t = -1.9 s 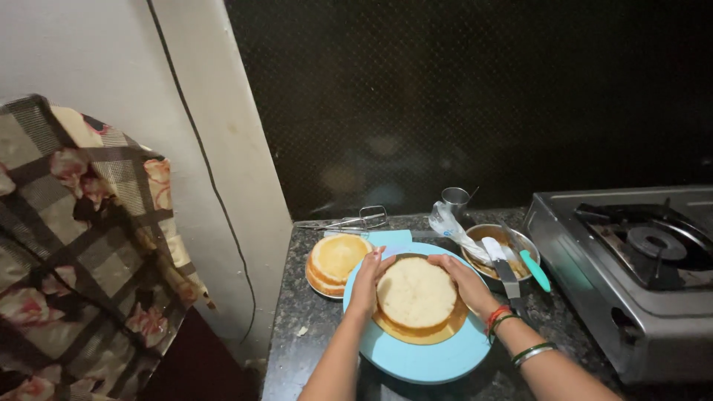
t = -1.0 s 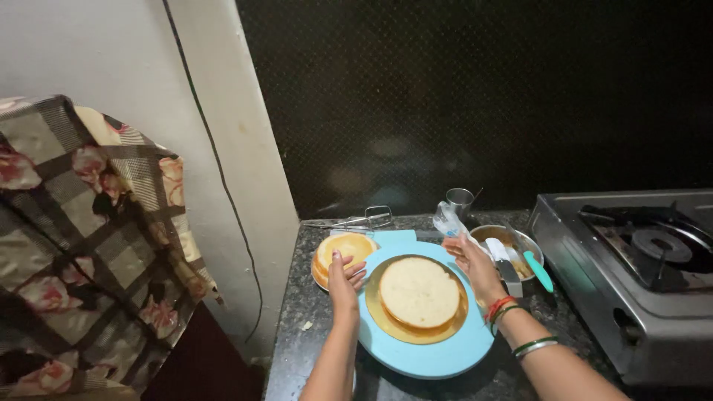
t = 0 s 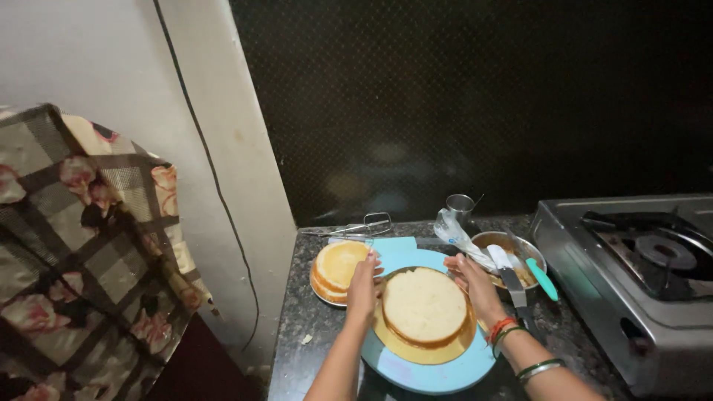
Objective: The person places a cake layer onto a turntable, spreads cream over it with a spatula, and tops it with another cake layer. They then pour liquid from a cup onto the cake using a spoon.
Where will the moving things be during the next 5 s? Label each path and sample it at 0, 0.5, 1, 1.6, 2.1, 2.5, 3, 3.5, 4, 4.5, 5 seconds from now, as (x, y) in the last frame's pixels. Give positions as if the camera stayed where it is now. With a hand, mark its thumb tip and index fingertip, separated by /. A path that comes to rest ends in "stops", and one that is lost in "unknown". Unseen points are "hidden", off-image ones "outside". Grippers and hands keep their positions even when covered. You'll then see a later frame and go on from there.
pale round cake layer with gold board: (424, 306) (419, 306) (421, 305) (417, 320) stops
light blue cake turntable: (427, 373) (425, 374) (425, 374) (436, 378) (428, 381) (421, 377) (419, 375) (420, 380) (419, 389) stops
left hand: (369, 256)/(379, 263) (381, 258)/(395, 258) (376, 257)/(389, 255) (338, 267)/(355, 277) (340, 266)/(358, 274) (342, 265)/(360, 270) (349, 262)/(364, 264) (345, 266)/(352, 282) (392, 298)/(374, 270) (417, 354)/(389, 273) (415, 361)/(399, 277)
right hand: (463, 257)/(447, 261) (438, 272)/(428, 271) (443, 268)/(429, 268) (483, 242)/(461, 246) (475, 256)/(458, 259) (464, 265)/(452, 265) (462, 264)/(450, 265) (460, 266)/(450, 266) (475, 278)/(456, 277) (457, 287)/(445, 285) (447, 289)/(435, 288)

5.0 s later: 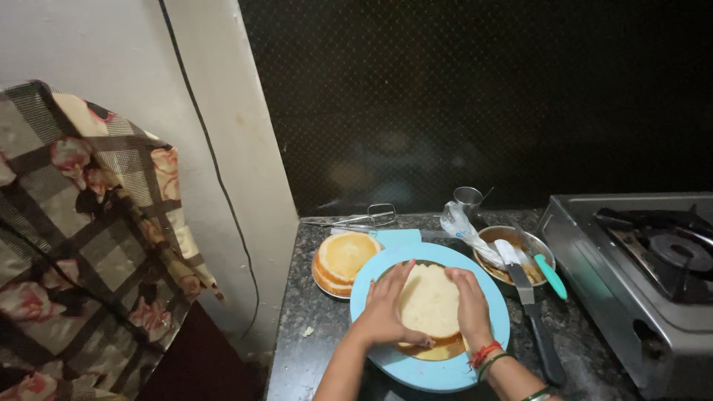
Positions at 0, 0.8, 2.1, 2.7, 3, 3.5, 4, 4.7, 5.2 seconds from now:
left hand: (427, 344)/(411, 260) (410, 288)/(384, 252) (432, 158)/(428, 126) (391, 198)/(390, 179) (428, 194)/(420, 174) (477, 174)/(476, 156) (470, 194)/(459, 191) stops
right hand: (459, 274)/(447, 273) (452, 282)/(459, 271) (456, 171)/(445, 166) (419, 216)/(409, 209) (465, 183)/(464, 176) (507, 189)/(508, 168) (472, 193)/(473, 192) (478, 185)/(475, 185) (475, 181)/(472, 182)

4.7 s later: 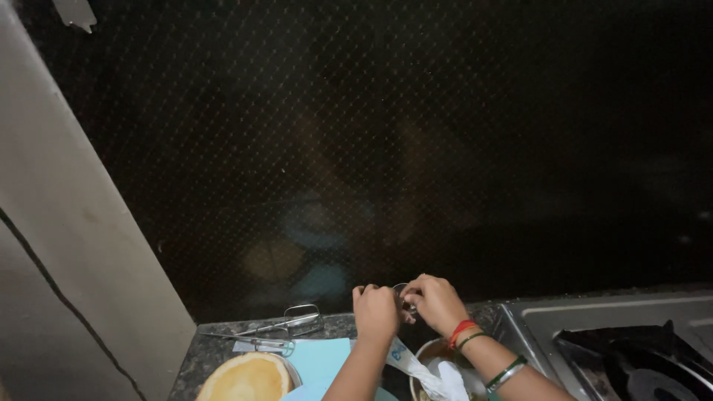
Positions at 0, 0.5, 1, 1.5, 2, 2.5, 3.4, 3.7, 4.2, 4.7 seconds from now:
left hand: (407, 315)/(394, 306) (405, 307)/(394, 302) (404, 314)/(393, 306) (408, 314)/(392, 303) (369, 355)/(357, 327) outside/(344, 400) outside outside outside outside
right hand: (410, 297)/(407, 295) (407, 288)/(405, 288) (411, 290)/(409, 289) (414, 291)/(413, 292) (408, 335)/(411, 305) outside outside outside outside outside

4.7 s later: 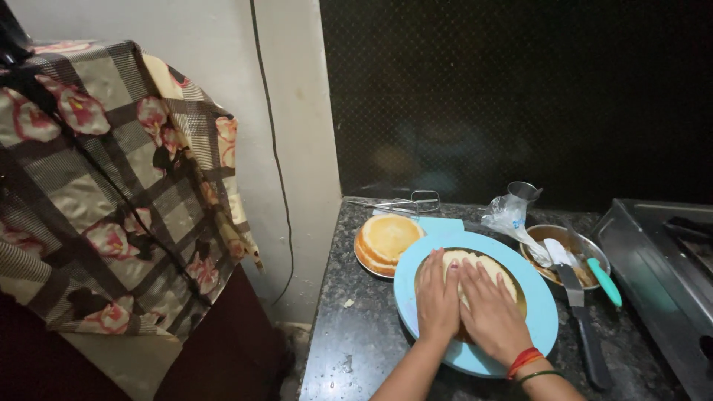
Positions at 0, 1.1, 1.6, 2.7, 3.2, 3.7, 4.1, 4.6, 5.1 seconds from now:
pale round cake layer with gold board: (474, 290) (463, 295) (463, 295) (463, 295) (477, 304) (471, 300) stops
left hand: (454, 266)/(441, 251) (376, 249)/(367, 244) (360, 245)/(350, 257) (415, 248)/(398, 234) (465, 283)/(437, 260) (464, 273)/(439, 255) (518, 258)/(516, 253) (534, 240)/(530, 227) (584, 183)/(581, 175)
right hand: (461, 304)/(461, 268) (450, 263)/(451, 240) (403, 243)/(414, 233) (437, 247)/(444, 245) (497, 283)/(498, 264) (503, 278)/(498, 268) (541, 244)/(529, 239) (549, 240)/(538, 228) (589, 187)/(575, 178)

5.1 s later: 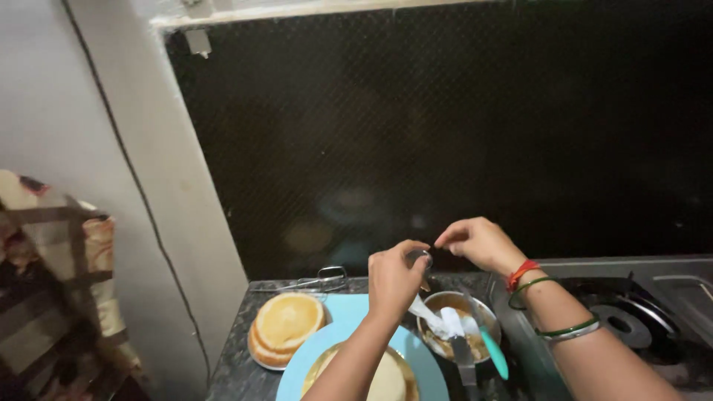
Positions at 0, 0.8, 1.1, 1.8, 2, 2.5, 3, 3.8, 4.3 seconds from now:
small steel cup: (421, 265) (421, 265) (422, 266) (432, 260) (428, 252) (371, 314) (325, 354) (298, 371) (310, 364)
steel spoon: hidden hidden hidden hidden hidden (386, 316) (327, 375) (300, 381) (293, 385)
left hand: (428, 257)/(428, 248) (433, 255)/(426, 229) (423, 251)/(418, 232) (405, 276)/(400, 260) (399, 284)/(388, 262) (389, 342)/(358, 300) (335, 395)/(305, 339) outside/(273, 357) outside/(289, 349)
right hand: (450, 253)/(440, 245) (449, 271)/(460, 231) (432, 278)/(432, 248) (434, 270)/(439, 267) (436, 257)/(437, 255) (385, 316)/(386, 306) (327, 374)/(326, 368) (294, 374)/(300, 370) (291, 380)/(293, 375)

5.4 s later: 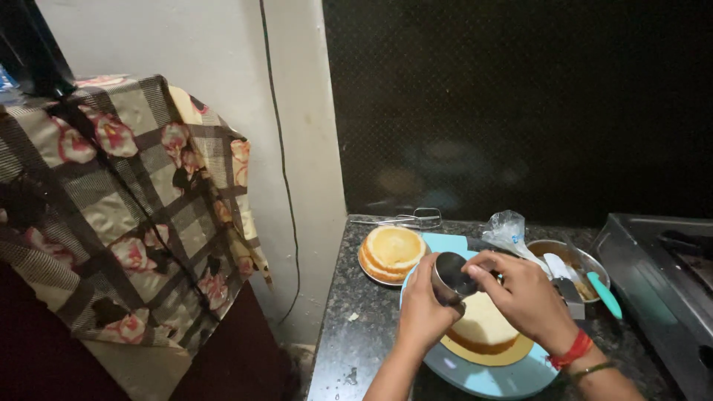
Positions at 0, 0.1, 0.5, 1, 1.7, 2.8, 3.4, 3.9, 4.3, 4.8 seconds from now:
small steel cup: (451, 277) (451, 277) (452, 277) (436, 282) (421, 283) (412, 283) (413, 284) (415, 284) (416, 286) (416, 277)
steel spoon: (468, 275) (466, 279) (471, 275) (475, 273) (469, 278) (494, 295) (486, 290) (483, 287) (484, 282) (496, 289)
left hand: (459, 305)/(439, 254) (461, 304)/(439, 254) (460, 304)/(441, 255) (436, 302)/(425, 258) (431, 309)/(414, 263) (427, 310)/(406, 265) (428, 310)/(409, 268) (429, 312)/(409, 267) (430, 314)/(410, 269) (430, 306)/(411, 263)
right hand: (469, 269)/(467, 268) (467, 277)/(463, 275) (471, 269)/(470, 272) (502, 255)/(493, 260) (505, 264)/(493, 269) (524, 285)/(514, 288) (516, 280)/(506, 284) (510, 277)/(501, 281) (511, 274)/(502, 277) (524, 280)/(515, 284)

